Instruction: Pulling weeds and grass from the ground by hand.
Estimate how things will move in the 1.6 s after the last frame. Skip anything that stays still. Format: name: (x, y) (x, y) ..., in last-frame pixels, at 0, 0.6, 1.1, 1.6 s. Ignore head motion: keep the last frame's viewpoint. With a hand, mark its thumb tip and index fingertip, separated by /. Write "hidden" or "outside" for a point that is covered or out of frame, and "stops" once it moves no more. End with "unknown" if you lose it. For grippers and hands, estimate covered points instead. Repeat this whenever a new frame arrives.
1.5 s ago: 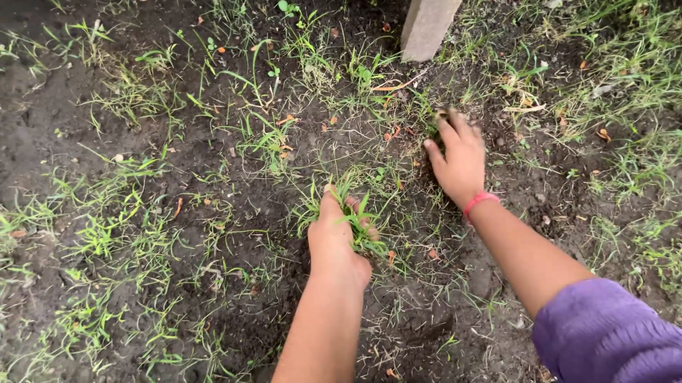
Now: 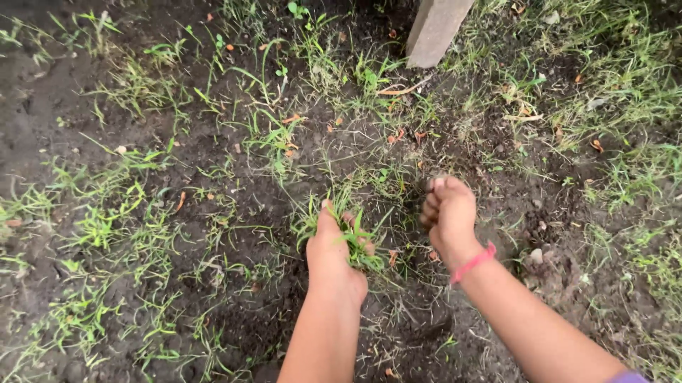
bunch of green grass and weeds: (350, 234) (291, 228) (322, 225) (322, 239)
left hand: (322, 204)/(345, 219) (304, 206)/(325, 190) (284, 198)/(310, 202) (284, 203)/(306, 215)
right hand: (436, 180)/(433, 188) (316, 213)/(306, 215) (378, 224)/(358, 185) (386, 190)/(428, 146)

